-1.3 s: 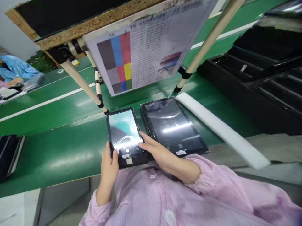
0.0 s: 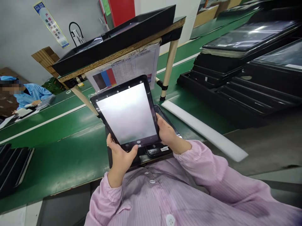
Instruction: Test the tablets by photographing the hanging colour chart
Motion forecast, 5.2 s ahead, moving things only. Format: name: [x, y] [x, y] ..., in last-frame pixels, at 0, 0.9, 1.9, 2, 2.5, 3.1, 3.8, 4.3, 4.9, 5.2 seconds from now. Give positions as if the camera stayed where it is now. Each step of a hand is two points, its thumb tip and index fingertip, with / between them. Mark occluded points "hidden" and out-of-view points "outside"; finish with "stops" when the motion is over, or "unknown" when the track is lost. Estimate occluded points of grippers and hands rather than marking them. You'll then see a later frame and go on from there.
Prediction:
black tablet with white label: [126, 115] [129, 117] [130, 130] [128, 132] [120, 143] [119, 140] [119, 140] [119, 140] [119, 140] hidden
black tablet with white label: [163, 131] [163, 131] [163, 131] [163, 131] [163, 131] [163, 131] [163, 131] [159, 129] [139, 131] [122, 142]
left hand: [135, 143]/[112, 133] [142, 147]/[112, 139] [111, 147]/[108, 135] [110, 147]/[108, 136] [106, 147]/[106, 143] [114, 147]/[115, 140] [124, 146]/[126, 140] [147, 145]/[139, 131] [127, 147]/[118, 134] [111, 152]/[105, 144]
right hand: [158, 116]/[145, 113] [159, 119]/[144, 122] [151, 119]/[144, 93] [145, 120]/[140, 97] [158, 119]/[150, 116] [158, 125]/[154, 121] [171, 123]/[165, 125] [172, 121]/[170, 115] [150, 128]/[151, 115] [127, 136]/[132, 126]

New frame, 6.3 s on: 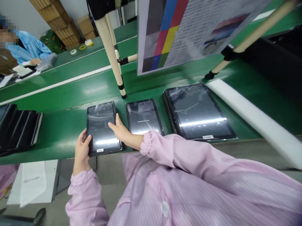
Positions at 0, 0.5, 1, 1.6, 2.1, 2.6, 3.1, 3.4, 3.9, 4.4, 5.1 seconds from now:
long white foam strip: [255, 121] [255, 121] [255, 121] [255, 121] [255, 121] [255, 121] [255, 121] [255, 121] [285, 109] [223, 103] [239, 127]
left hand: [91, 134]/[88, 128] [112, 140]/[105, 130] [145, 133]/[145, 122] [191, 140]/[178, 120] [188, 144]/[181, 119] [184, 143]/[182, 118] [184, 143]/[182, 118] [186, 142]/[180, 118] [163, 149]/[168, 140] [174, 149]/[179, 139] [148, 151]/[150, 142]
right hand: [107, 122]/[117, 113] [148, 118]/[140, 109] [206, 117]/[215, 97] [204, 101]/[206, 87] [209, 99]/[209, 86] [228, 125]/[213, 123] [214, 121]/[203, 115] [230, 101]/[239, 85] [279, 123]/[288, 104] [230, 118]/[224, 100] [226, 130]/[209, 121]

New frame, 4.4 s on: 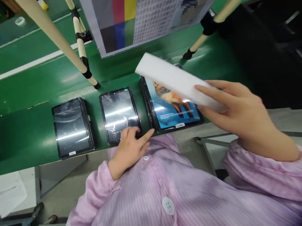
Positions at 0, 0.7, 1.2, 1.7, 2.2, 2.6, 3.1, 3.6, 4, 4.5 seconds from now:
black tablet with white label: [174, 104] [174, 104] [174, 104] [174, 104] [174, 104] [174, 104] [174, 104] [174, 104] [174, 104] [169, 99]
long white foam strip: [193, 89] [204, 115] [194, 112] [196, 112] [230, 107] [256, 104] [269, 107] [261, 103] [225, 97] [237, 99]
left hand: [147, 141]/[152, 130] [123, 146]/[126, 136] [125, 146]/[125, 136] [134, 145]/[134, 134] [129, 143]/[126, 131] [131, 139]/[132, 131] [178, 131]/[183, 121] [144, 139]/[147, 132] [132, 143]/[134, 135] [119, 139]/[101, 121]
right hand: [198, 105]/[194, 85] [194, 118]/[179, 110] [192, 117]/[179, 109] [193, 118]/[181, 109] unknown

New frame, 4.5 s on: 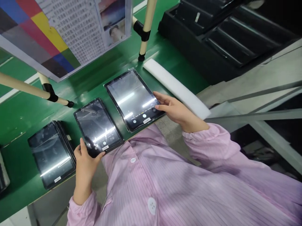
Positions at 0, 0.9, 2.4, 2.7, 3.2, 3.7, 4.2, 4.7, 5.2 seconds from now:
black tablet with white label: [98, 128] [97, 129] [98, 124] [97, 128] [98, 129] [98, 130] [72, 129] [58, 106] [66, 91]
black tablet with white label: [134, 100] [134, 101] [134, 101] [134, 101] [135, 100] [145, 114] stops
long white foam strip: [176, 89] [177, 87] [190, 84] [179, 87] [183, 90] stops
left hand: [102, 149]/[81, 138] [86, 143]/[85, 141] [115, 139]/[112, 131] [89, 139]/[81, 137] [83, 137]/[83, 140] [82, 136]/[82, 136] [52, 157]/[43, 144] [42, 159]/[23, 145] [51, 162]/[27, 137]
right hand: [153, 107]/[150, 93] [175, 93]/[175, 81] [188, 89]/[181, 79] [167, 95]/[167, 83] [153, 108]/[153, 91] [149, 103]/[146, 91] [116, 140]/[107, 101] [124, 137]/[119, 78] [135, 103]/[123, 76]

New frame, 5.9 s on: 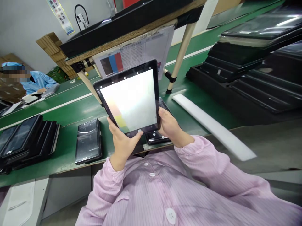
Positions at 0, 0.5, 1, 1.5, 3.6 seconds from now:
black tablet with white label: [129, 101] [129, 101] [127, 107] [133, 120] [120, 132]
black tablet with white label: [158, 129] [158, 129] [158, 129] [158, 129] [150, 110]
left hand: [141, 131]/[107, 117] [143, 131]/[106, 117] [109, 126]/[107, 116] [112, 130]/[111, 122] [144, 128]/[127, 117]
right hand: [157, 108]/[146, 108] [158, 109]/[145, 108] [161, 112]/[149, 99] [149, 108]/[147, 83] [171, 110]/[168, 98]

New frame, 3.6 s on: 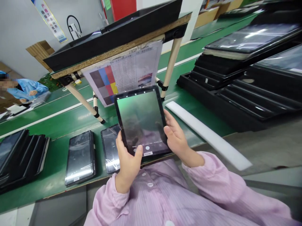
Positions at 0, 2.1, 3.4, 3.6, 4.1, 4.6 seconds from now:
black tablet with white label: [143, 124] [150, 131] [154, 130] [154, 130] [154, 130] [153, 133]
left hand: [139, 144]/[121, 131] [129, 139]/[123, 129] [117, 151]/[116, 145] [120, 151]/[120, 145] [127, 149]/[125, 142] [153, 144]/[141, 131]

